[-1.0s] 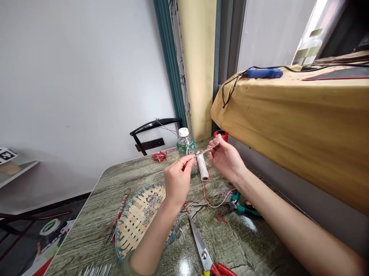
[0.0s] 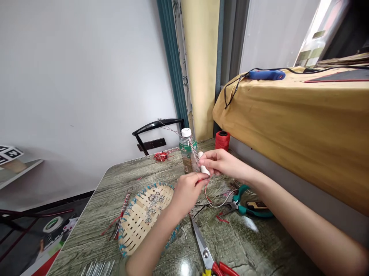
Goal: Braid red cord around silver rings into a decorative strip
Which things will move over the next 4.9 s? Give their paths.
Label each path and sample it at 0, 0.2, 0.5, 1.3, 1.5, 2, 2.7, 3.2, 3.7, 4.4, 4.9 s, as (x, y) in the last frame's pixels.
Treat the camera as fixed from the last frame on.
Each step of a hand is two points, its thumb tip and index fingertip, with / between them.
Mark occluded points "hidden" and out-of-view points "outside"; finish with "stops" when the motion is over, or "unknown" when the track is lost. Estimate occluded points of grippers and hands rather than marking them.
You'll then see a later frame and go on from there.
red braided cord strip with silver rings: (203, 179) (210, 196) (212, 235) (196, 232) (195, 242) outside hidden (171, 241) (178, 255) hidden hidden
left hand: (207, 179)/(213, 179) (220, 197)/(229, 197) (228, 207)/(237, 201) (152, 196)/(193, 172) (172, 207)/(221, 194) (151, 220)/(192, 221) unknown
right hand: (201, 162)/(204, 169) (199, 168)/(202, 176) (208, 187)/(209, 188) (202, 244)/(202, 274) (200, 261)/outside unknown

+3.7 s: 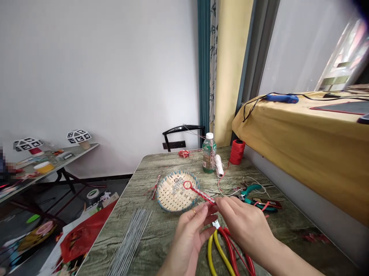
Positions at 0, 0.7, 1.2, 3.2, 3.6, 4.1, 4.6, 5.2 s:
red braided cord strip with silver rings: (202, 195) outside outside (222, 200) (219, 198) (209, 194) (212, 202) (209, 186)
left hand: (206, 204)/(213, 203) outside outside (230, 192)/(235, 213) (218, 196)/(224, 213) (210, 191)/(206, 205) (210, 199)/(208, 214) (219, 194)/(230, 210)
right hand: (223, 207)/(220, 213) outside unknown

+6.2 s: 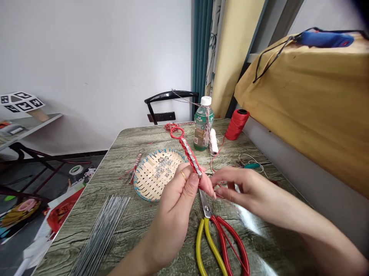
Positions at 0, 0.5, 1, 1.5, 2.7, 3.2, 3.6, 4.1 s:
red braided cord strip with silver rings: (191, 157) (229, 169) (231, 170) (232, 173) (225, 173) (174, 142) (159, 141) (153, 138)
left hand: (202, 174)/(217, 198) (216, 185)/(229, 200) (222, 185)/(235, 193) (226, 192)/(241, 200) (231, 194)/(244, 209) (183, 156)/(191, 159) (170, 150)/(175, 149) (164, 146)/(169, 145)
right hand: (215, 192)/(213, 193) (224, 168)/(218, 176) (225, 166)/(220, 174) (226, 171)/(222, 182) (227, 171)/(214, 180) (206, 196)/(196, 198) (205, 198)/(201, 193) (212, 183)/(218, 191)

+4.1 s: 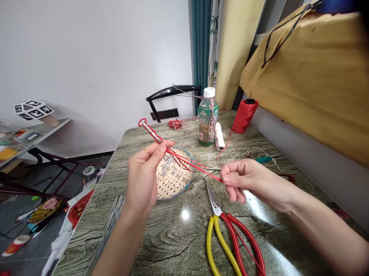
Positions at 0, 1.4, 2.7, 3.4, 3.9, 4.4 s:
red braided cord strip with silver rings: (155, 136) (231, 166) (253, 183) (249, 180) (248, 169) (230, 157)
left hand: (167, 144)/(172, 142) (225, 183)/(234, 196) (209, 199)/(225, 176) (216, 202)/(224, 191) (221, 194)/(228, 193) (226, 190)/(232, 198)
right hand: (220, 180)/(228, 188) (232, 169)/(230, 166) (288, 167)/(281, 165) (242, 196)/(225, 178) (237, 180)/(231, 174) (229, 166)/(220, 168)

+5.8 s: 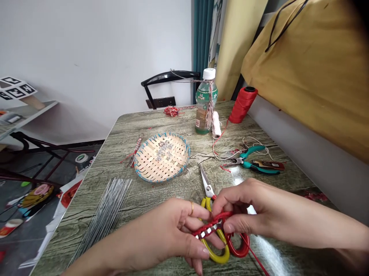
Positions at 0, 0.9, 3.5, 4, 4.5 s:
red braided cord strip with silver rings: (209, 228) outside (218, 263) (214, 261) (210, 260)
left hand: (216, 258)/(236, 240) outside/(222, 268) (186, 264)/(205, 252) unknown

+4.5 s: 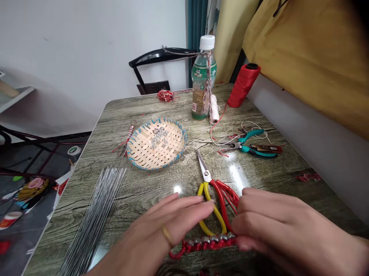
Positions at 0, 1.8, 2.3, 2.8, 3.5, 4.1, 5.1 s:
red braided cord strip with silver rings: (210, 242) (212, 241) (205, 222) (207, 217) (205, 202) (215, 206) (174, 204)
left hand: outside/(223, 218) (212, 242)/(205, 260) (197, 231)/(196, 219) (179, 198)/(177, 196) (184, 179)/(189, 178) (215, 208)/(209, 236) (188, 189)/(185, 209)
right hand: (240, 239)/(250, 255) (226, 244)/(220, 244) (238, 225)/(236, 237) (236, 229)/(228, 237) (228, 207)/(223, 212) (227, 205)/(232, 213) (249, 178)/(257, 191)

